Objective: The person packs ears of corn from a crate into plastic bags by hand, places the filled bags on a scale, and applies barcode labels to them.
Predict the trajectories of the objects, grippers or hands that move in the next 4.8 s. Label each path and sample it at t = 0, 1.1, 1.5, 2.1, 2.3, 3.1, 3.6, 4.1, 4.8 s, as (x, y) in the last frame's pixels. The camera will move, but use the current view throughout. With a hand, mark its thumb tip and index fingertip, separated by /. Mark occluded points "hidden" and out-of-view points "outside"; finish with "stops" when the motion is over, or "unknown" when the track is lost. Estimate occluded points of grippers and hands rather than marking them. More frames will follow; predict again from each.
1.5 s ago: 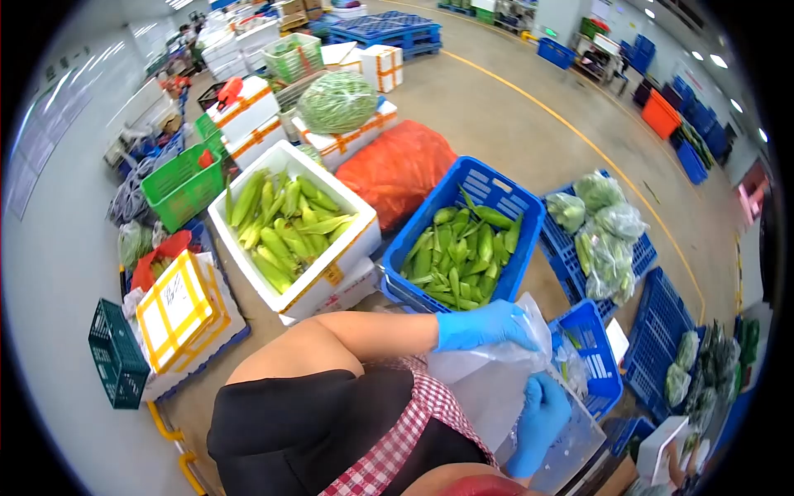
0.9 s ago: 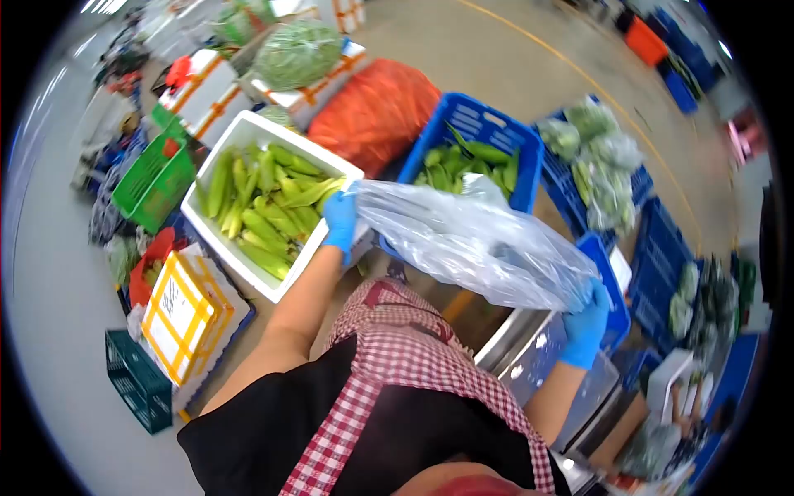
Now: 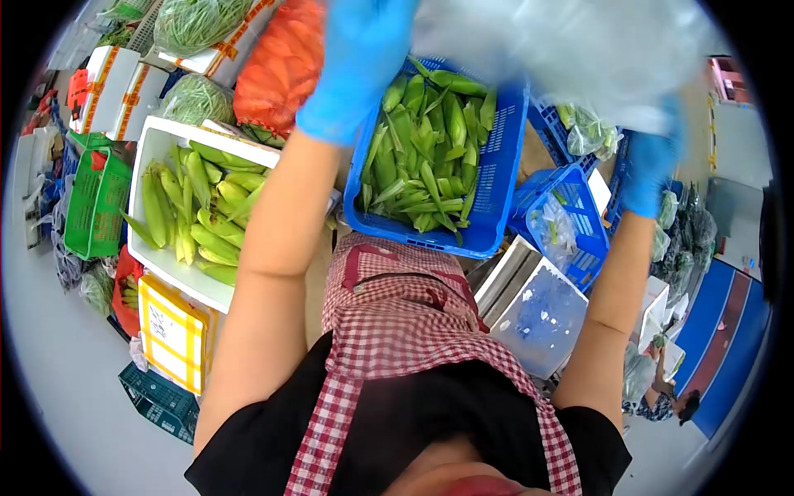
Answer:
clear plastic bag: (558, 50) (439, 159) (426, 140) (421, 136) (430, 143) (426, 145) (424, 143) (423, 151) (415, 148)
ear of corn: hidden (453, 104) (453, 115) (423, 161) (429, 199) (427, 142) (429, 146) (426, 156) hidden
ear of corn: hidden (486, 100) (486, 100) (486, 100) (486, 100) (469, 110) (426, 138) (426, 145) hidden
ear of corn: hidden hidden hidden hidden hidden (452, 103) (452, 103) (459, 129) (417, 121)
left hand: outside (393, 170)/(389, 164) (393, 138)/(393, 143) (368, 132)/(377, 136) (378, 141)/(385, 144) (381, 144)/(390, 150) (372, 138)/(386, 145) (376, 154)/(393, 163) (369, 148)/(380, 150)
right hand: (651, 113)/(658, 92) (452, 98)/(452, 102) (446, 123)/(460, 112) (431, 171)/(423, 150) (450, 197)/(436, 184) (472, 93)/(465, 100) (454, 129)/(446, 128) (456, 147)/(471, 134) (427, 156)/(412, 142)

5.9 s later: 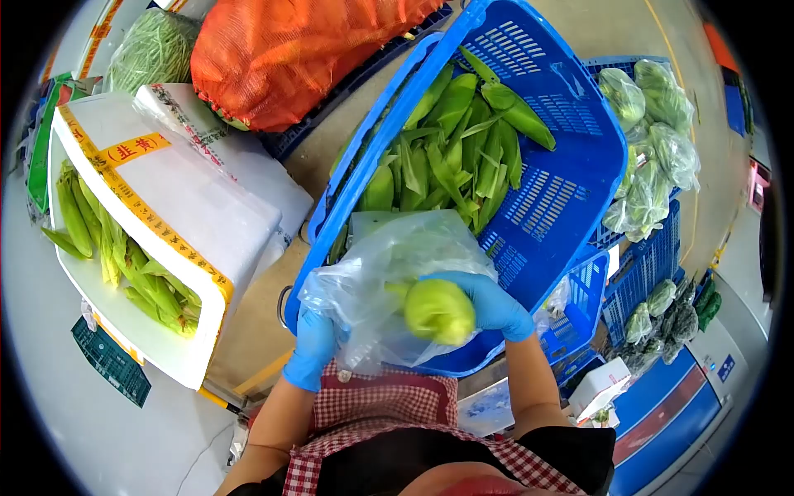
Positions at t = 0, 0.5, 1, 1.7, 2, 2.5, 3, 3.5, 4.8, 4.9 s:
clear plastic bag: (385, 279) (404, 272) (403, 266) (435, 275) (422, 274) (421, 297) (420, 324) (417, 307) (445, 276) (441, 270)
ear of corn: (438, 311) (422, 285) (426, 270) hidden hidden hidden hidden hidden hidden hidden
ear of corn: (429, 94) (434, 99) (469, 156) (386, 296) (415, 294) (402, 300) hidden hidden hidden hidden
ear of corn: (520, 117) (520, 117) (520, 117) (520, 117) (520, 117) (520, 117) (520, 117) (520, 117) (581, 207) (549, 253)
left hand: (326, 281)/(339, 269) (332, 290)/(348, 287) (329, 288)/(333, 271) (335, 331)/(342, 306) (357, 342)/(371, 331) (314, 351)/(332, 348) (241, 366)/(251, 352) (294, 378)/(303, 363) (341, 397)/(354, 339) (359, 407)/(370, 338)
right hand: (448, 326)/(433, 279) (445, 91)/(437, 103) (490, 155)/(462, 148) (403, 310)/(399, 273) (455, 324)/(459, 321) (471, 372)/(474, 373) (468, 396)/(463, 368) (479, 344)/(478, 330) (552, 238)/(550, 191) (518, 304)/(508, 243)

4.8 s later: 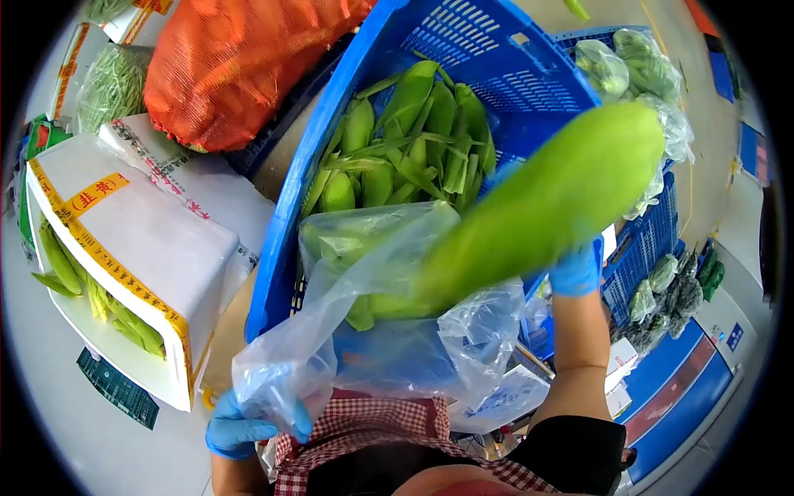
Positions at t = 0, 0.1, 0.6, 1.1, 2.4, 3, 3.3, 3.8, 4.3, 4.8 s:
clear plastic bag: (378, 304) (365, 301) (384, 298) (384, 295) (353, 409) (374, 421) (387, 416) hidden outside outside
ear of corn: (546, 205) (508, 270) (395, 299) (398, 323) hidden hidden hidden hidden hidden hidden
ear of corn: (474, 124) (474, 124) (470, 122) (538, 233) (379, 471) hidden hidden hidden hidden hidden
left hand: (269, 435)/(283, 376) (282, 448)/(294, 377) (266, 433)/(279, 405) (293, 445)/(320, 386) (280, 459)/(295, 405) (276, 463)/(294, 445) (278, 480)/(294, 478) unknown
right hand: (509, 248)/(505, 189) (467, 332)/(450, 260) (479, 136)/(489, 130) (516, 282)/(485, 237) (469, 429)/(476, 307) (471, 364)/(500, 333) (431, 409)/(427, 400) outside outside outside

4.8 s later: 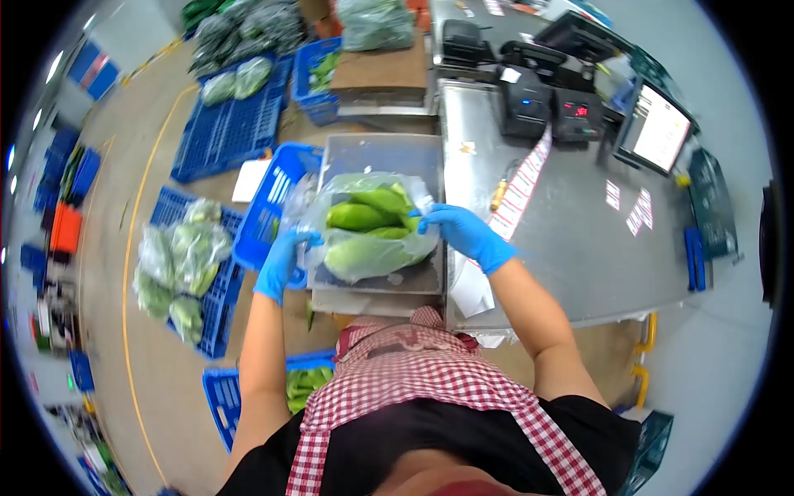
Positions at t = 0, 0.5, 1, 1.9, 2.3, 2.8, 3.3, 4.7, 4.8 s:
clear plastic bag: (370, 227) (363, 217) (355, 217) (362, 224) (365, 228) stops
strip of barcode labels: (519, 192) (519, 192) (519, 192) (519, 192) (519, 192) (519, 192) (506, 205) stops
left hand: (308, 235)/(319, 236) (294, 201)/(316, 192) (358, 182)/(369, 172) (353, 246)/(359, 254) (295, 221)/(306, 209) (343, 203)/(342, 205) (294, 203)/(293, 200) (481, 282)/(485, 276) (480, 284)/(484, 281)
right hand: (431, 218)/(416, 216) (412, 181)/(398, 180) (351, 175)/(353, 171) (406, 188)/(405, 192) (407, 203)/(403, 203) (372, 193)/(370, 193) (479, 221)/(477, 225) (490, 267)/(489, 266) (488, 271)/(487, 268)

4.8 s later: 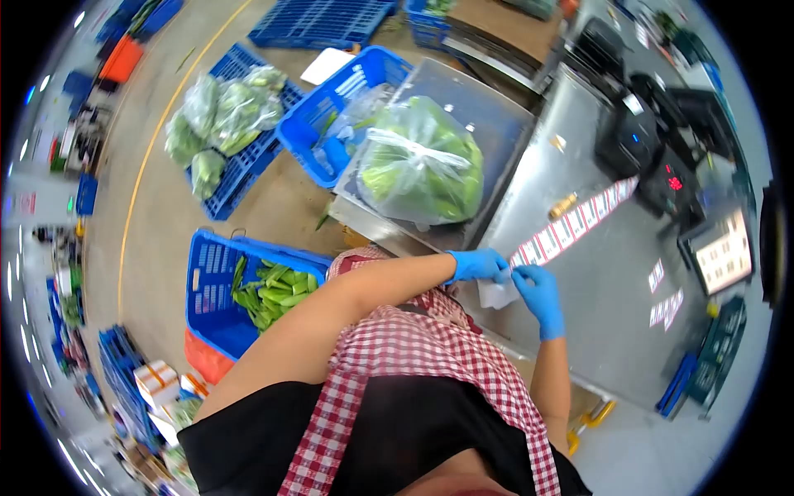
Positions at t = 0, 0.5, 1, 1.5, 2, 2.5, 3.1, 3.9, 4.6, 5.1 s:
clear plastic bag: (419, 164) (419, 164) (422, 162) (386, 163) (323, 155) (222, 132) (166, 162) hidden hidden hidden
large blue corn crate: (254, 291) (254, 291) (254, 291) (238, 299) (269, 300) stops
strip of barcode labels: (571, 227) (565, 222) (587, 206) stops
barcode label: (517, 263) (579, 230) hidden hidden hidden hidden hidden hidden hidden hidden
left hand: (501, 282)/(506, 281) (497, 275)/(493, 265) (335, 281)/(341, 279) (268, 316)/(273, 313) (299, 379)/(302, 377) (272, 349)/(276, 349) (308, 358)/(316, 354) (338, 354)/(340, 356) (483, 406)/(481, 405) (573, 403)/(565, 391)
right hand: (518, 276)/(518, 273) (584, 226)/(581, 224) (465, 147)/(471, 153) (408, 171)/(420, 165) (337, 100)/(338, 97) (205, 113)/(205, 109) (299, 191)/(301, 190) (528, 401)/(520, 404) (616, 387)/(615, 387) (568, 425)/(570, 416)

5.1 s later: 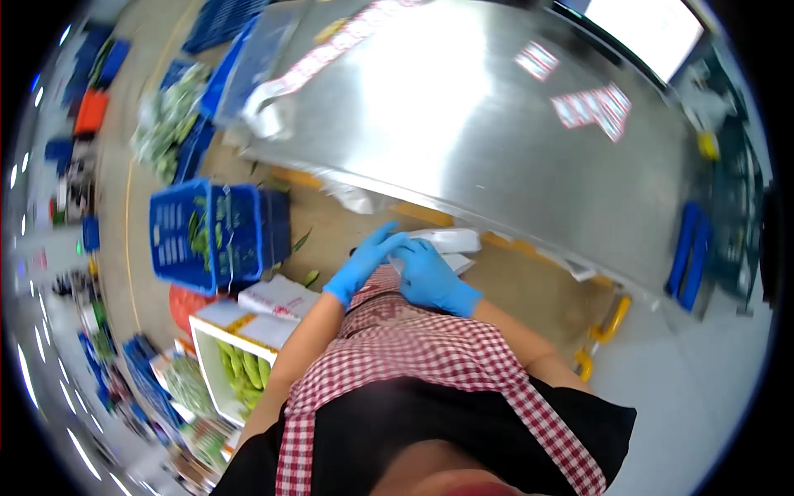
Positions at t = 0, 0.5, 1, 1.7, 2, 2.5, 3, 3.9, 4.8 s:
clear plastic bag: (440, 246) (223, 251) (163, 248) (134, 250) (91, 261) (152, 245) (163, 250) (170, 254) (166, 260)
ear of corn: hidden hidden hidden hidden hidden (173, 254) (198, 240) hidden hidden
ear of corn: hidden hidden hidden hidden hidden hidden (202, 263) (202, 263) (186, 242)
left hand: (398, 238)/(397, 227) (222, 270)/(229, 267) (164, 258)/(168, 263) (140, 272)/(139, 275) (84, 301)/(81, 303) (167, 261)/(172, 261) stops
right hand: (402, 279)/(391, 256) (241, 304)/(235, 286) (168, 234)/(173, 237) (117, 238)/(116, 242) (79, 227)/(74, 232) (176, 230)/(183, 231) (213, 248)/(216, 239) (197, 258)/(198, 254) (178, 241)/(187, 241)

